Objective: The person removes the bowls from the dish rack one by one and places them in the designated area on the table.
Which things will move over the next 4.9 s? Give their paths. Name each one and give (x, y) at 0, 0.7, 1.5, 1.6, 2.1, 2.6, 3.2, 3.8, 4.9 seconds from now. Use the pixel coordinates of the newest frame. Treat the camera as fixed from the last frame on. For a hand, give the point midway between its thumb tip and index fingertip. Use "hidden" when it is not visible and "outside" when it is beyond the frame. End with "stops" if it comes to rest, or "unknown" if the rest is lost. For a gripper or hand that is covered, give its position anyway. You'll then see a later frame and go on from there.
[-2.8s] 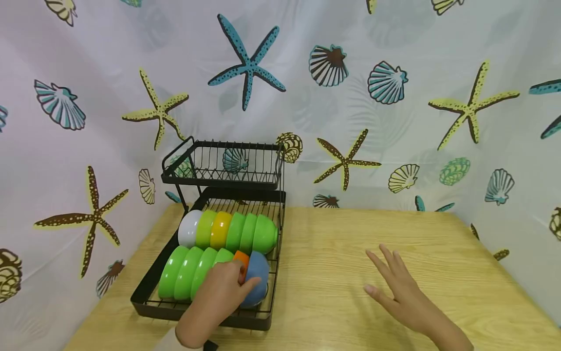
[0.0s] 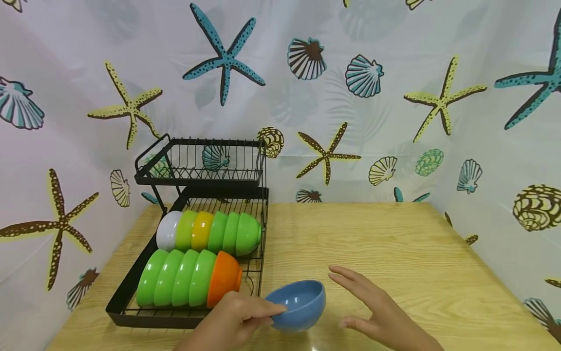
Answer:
blue bowl: (298, 304) (305, 311) (315, 287) (319, 283) (344, 263) (352, 258) (355, 258) stops
left hand: (281, 310) (291, 323) (278, 292) (273, 288) (258, 274) (254, 273) (248, 270) (240, 262) (224, 268)
right hand: (334, 292) (329, 323) (335, 308) (337, 304) (353, 283) (359, 275) (362, 275) (361, 273) (349, 284)

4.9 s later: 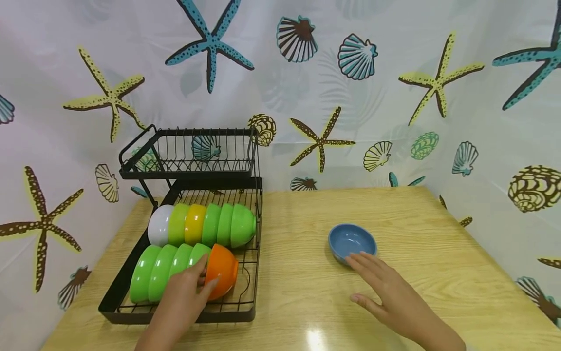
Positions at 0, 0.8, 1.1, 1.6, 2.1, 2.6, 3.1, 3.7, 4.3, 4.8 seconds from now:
orange bowl: (222, 271) (224, 270) (226, 271) (235, 263) (260, 266) (283, 273) (298, 289) (304, 299) (304, 298) (307, 289)
left hand: (219, 261) (221, 270) (221, 271) (229, 266) (246, 272) (268, 284) (283, 302) (297, 319) (297, 324) (293, 305)
right hand: (346, 272) (344, 272) (343, 274) (341, 275) (341, 273) (338, 274) (328, 294) (325, 312) (325, 313) (325, 308)

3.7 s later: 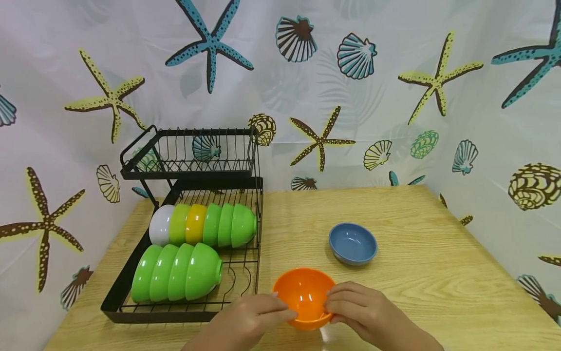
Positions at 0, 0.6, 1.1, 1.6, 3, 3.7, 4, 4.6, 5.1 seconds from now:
orange bowl: (304, 297) (305, 296) (307, 288) (319, 266) (356, 236) stops
left hand: (297, 318) (298, 322) (294, 303) (278, 284) (263, 274) (264, 275) (263, 276) (260, 272) (235, 252)
right hand: (326, 310) (326, 312) (326, 306) (337, 286) (359, 251) (357, 255) (354, 255) (351, 252) (352, 247)

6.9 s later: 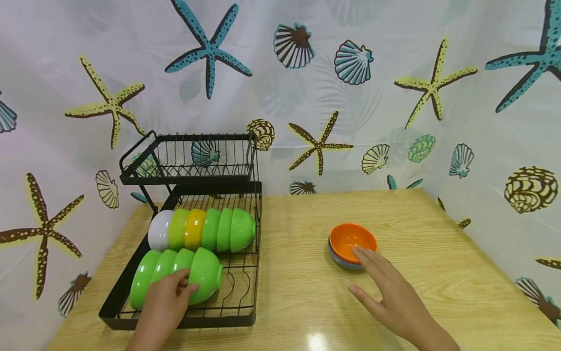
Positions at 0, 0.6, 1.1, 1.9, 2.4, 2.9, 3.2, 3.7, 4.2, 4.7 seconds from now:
green bowl: (205, 274) (216, 271) (224, 264) (248, 264) (272, 267) (291, 286) (295, 295) (299, 298) (299, 298) (305, 290)
left hand: (201, 274) (208, 269) (215, 264) (238, 273) (261, 284) (279, 300) (281, 308) (287, 313) (289, 317) (295, 314)
right hand: (349, 263) (349, 266) (346, 267) (338, 271) (333, 274) (329, 284) (322, 297) (324, 307) (325, 307) (330, 301)

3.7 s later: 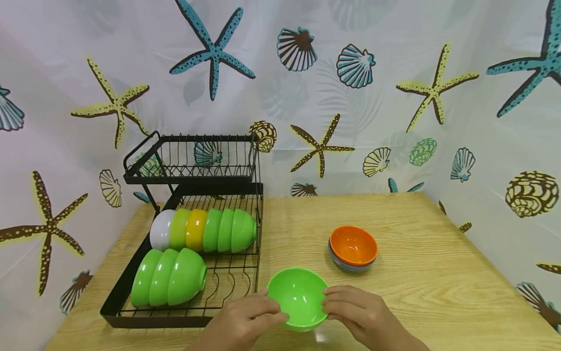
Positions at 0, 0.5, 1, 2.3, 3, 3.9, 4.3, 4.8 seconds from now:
green bowl: (299, 298) (299, 299) (305, 291) (350, 241) stops
left hand: (286, 313) (289, 317) (294, 314) (260, 283) (260, 286) (260, 289) (251, 277) (227, 256)
right hand: (324, 308) (324, 308) (330, 302) (363, 256) (362, 255) (360, 258) (358, 257) (348, 258)

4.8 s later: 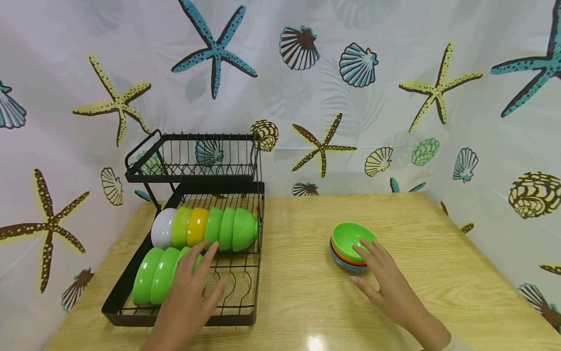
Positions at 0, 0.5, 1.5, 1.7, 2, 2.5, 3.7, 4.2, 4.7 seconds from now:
green bowl: (188, 268) (188, 268) (191, 271) (191, 272) (192, 272) (190, 273) (226, 270) (263, 282) (289, 290)
left hand: (228, 255) (206, 252) (190, 266) (189, 265) (189, 265) (187, 266) (219, 269) (256, 288) (278, 303)
right hand: (350, 258) (342, 270) (337, 277) (336, 279) (337, 280) (337, 281) (340, 278) (333, 280) (326, 293)

